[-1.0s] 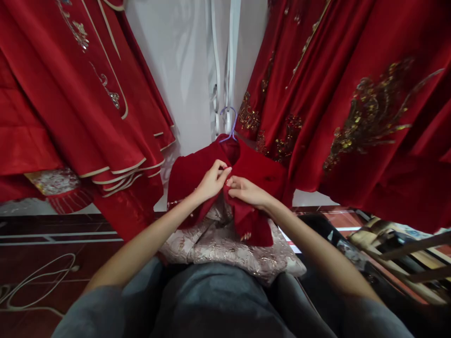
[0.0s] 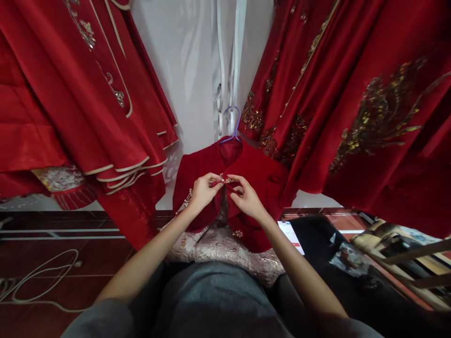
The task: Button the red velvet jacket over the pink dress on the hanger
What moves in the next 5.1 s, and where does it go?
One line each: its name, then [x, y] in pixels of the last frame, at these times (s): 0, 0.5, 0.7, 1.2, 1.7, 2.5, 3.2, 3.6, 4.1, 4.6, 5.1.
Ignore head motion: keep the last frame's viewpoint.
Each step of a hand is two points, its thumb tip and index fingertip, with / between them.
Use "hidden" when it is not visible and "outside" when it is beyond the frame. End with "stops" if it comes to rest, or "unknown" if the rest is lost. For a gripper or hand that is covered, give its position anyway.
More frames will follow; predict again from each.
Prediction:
red velvet jacket: [233, 174] [231, 183] [230, 189] [230, 190] [231, 191] [233, 179] [230, 186] stops
left hand: [222, 184]/[222, 180] [225, 184]/[224, 181] [226, 183]/[224, 181] [229, 183]/[227, 183] [230, 183]/[229, 183] [226, 184]/[231, 182] [202, 194]/[195, 189] [203, 191]/[197, 188] [205, 188]/[203, 187] [206, 191]/[203, 189] [196, 215]/[200, 210]
right hand: [232, 195]/[228, 177] [233, 186]/[228, 174] [234, 186]/[230, 179] [235, 185]/[231, 178] [232, 180]/[230, 173] [230, 206]/[230, 175] [256, 195]/[254, 184] [215, 203]/[215, 194] [209, 190]/[206, 188] [208, 189]/[204, 187] [229, 201]/[226, 201]

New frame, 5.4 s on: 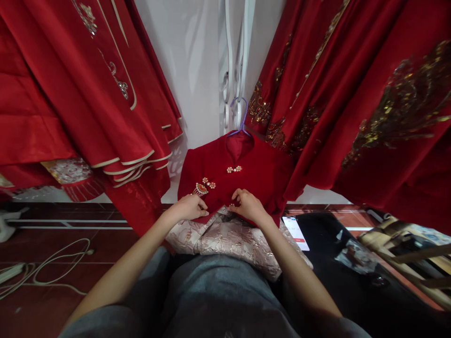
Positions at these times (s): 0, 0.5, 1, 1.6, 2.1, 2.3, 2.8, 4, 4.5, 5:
left hand: [207, 216]/[209, 214] [203, 210]/[208, 211] [209, 211]/[209, 208] [208, 207]/[210, 207] [206, 209]/[208, 204] [205, 205]/[204, 198] [210, 209]/[209, 207] [211, 209]/[209, 207] [210, 192]/[210, 187] [211, 186]/[211, 185]
right hand: [230, 209]/[233, 200] [233, 210]/[233, 202] [213, 207]/[214, 203] [214, 204]/[212, 203] [215, 204]/[213, 203] [227, 194]/[224, 191] [219, 209]/[218, 203] [213, 209]/[214, 207] [226, 218]/[227, 215] [235, 209]/[233, 205]

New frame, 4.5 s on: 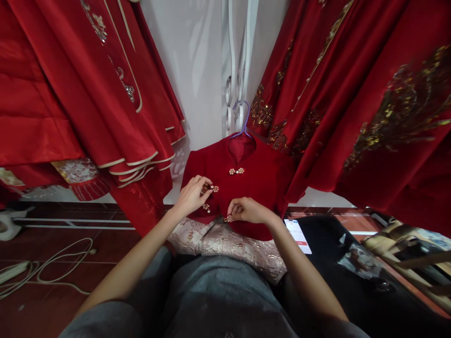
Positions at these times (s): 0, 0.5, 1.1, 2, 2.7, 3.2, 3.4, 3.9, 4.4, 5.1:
red velvet jacket: [237, 182] [238, 181] [240, 180] [244, 187] [241, 154] [189, 193] stops
pink brocade dress: [229, 241] [229, 241] [229, 241] [229, 241] [229, 241] [235, 218] [236, 218] [237, 217] [237, 218] [240, 226]
left hand: [212, 193]/[212, 188] [213, 187]/[213, 186] [226, 178]/[228, 174] [228, 165]/[234, 155] [194, 146]/[195, 144] [192, 161]/[189, 163] [197, 153]/[199, 156] [190, 152]/[190, 155] [195, 158]/[196, 158] [214, 178]/[216, 179]
right hand: [228, 219]/[229, 216] [237, 210]/[235, 206] [238, 206]/[237, 204] [247, 161]/[243, 159] [276, 144]/[285, 150] [284, 150]/[285, 161] [284, 155]/[283, 154] [293, 158]/[294, 158] [298, 163]/[299, 164] [284, 176]/[284, 179]

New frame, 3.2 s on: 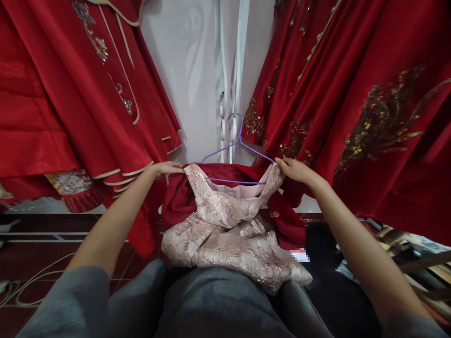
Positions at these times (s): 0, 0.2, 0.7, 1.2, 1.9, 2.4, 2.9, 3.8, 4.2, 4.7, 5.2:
pink brocade dress: [231, 227] [232, 227] [232, 226] [232, 226] [236, 235] [236, 236] [234, 235] [231, 227] stops
left hand: [189, 170]/[185, 172] [193, 163]/[195, 166] [186, 162]/[186, 164] [191, 167]/[192, 167] [210, 187]/[212, 187] [230, 205]/[229, 205] [229, 207]/[231, 207] [177, 178]/[178, 179] [179, 171]/[180, 171] [210, 156]/[210, 156] unknown
right hand: [276, 158]/[278, 169] [276, 164]/[275, 162] [286, 166]/[286, 166] [291, 171]/[292, 171] [277, 184]/[277, 187] [294, 173]/[298, 175] [294, 169]/[296, 171] [272, 160]/[270, 160] stops

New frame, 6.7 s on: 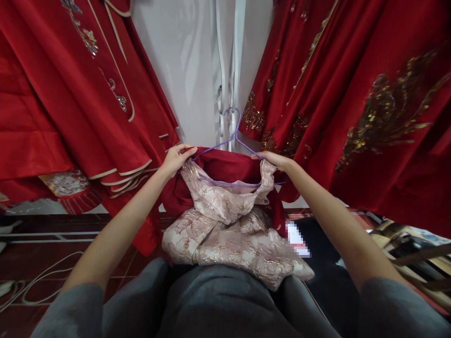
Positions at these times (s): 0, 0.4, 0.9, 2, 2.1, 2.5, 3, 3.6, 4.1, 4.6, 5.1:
red velvet jacket: [229, 168] [233, 164] [235, 165] [235, 177] [233, 176] [236, 177] [234, 178] [235, 178] [237, 178] [236, 177] [235, 191]
left hand: [199, 149]/[198, 150] [191, 142]/[191, 142] [179, 149]/[180, 145] [232, 180]/[229, 175] [230, 185]/[228, 176] [231, 184]/[227, 179] [231, 184]/[230, 182] [236, 185]/[234, 184] [236, 187]/[237, 185] [237, 185]/[238, 185] [218, 185]/[223, 183]
right hand: [253, 156]/[254, 159] [279, 155]/[272, 147] [308, 159]/[304, 155] [236, 202]/[231, 193] [241, 200]/[240, 179] [243, 196]/[240, 177] [239, 187]/[237, 177] [239, 181]/[239, 178] [239, 184]/[237, 175] [240, 184]/[236, 174] [247, 205]/[242, 177]

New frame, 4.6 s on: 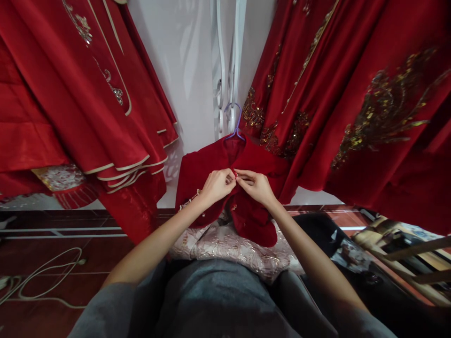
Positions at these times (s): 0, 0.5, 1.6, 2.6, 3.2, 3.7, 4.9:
red velvet jacket: [235, 172] [232, 185] stops
left hand: [235, 181]/[236, 182] [216, 182]/[221, 179] [209, 189]/[207, 189] [208, 193]/[207, 190] [203, 209]/[205, 209] [205, 210]/[204, 210] [206, 213]/[206, 211]
right hand: [238, 180]/[234, 171] [245, 201]/[240, 173] [209, 194]/[210, 187] [210, 191]/[211, 187] [226, 201]/[223, 201] [219, 221]/[223, 213] [209, 209]/[208, 206]

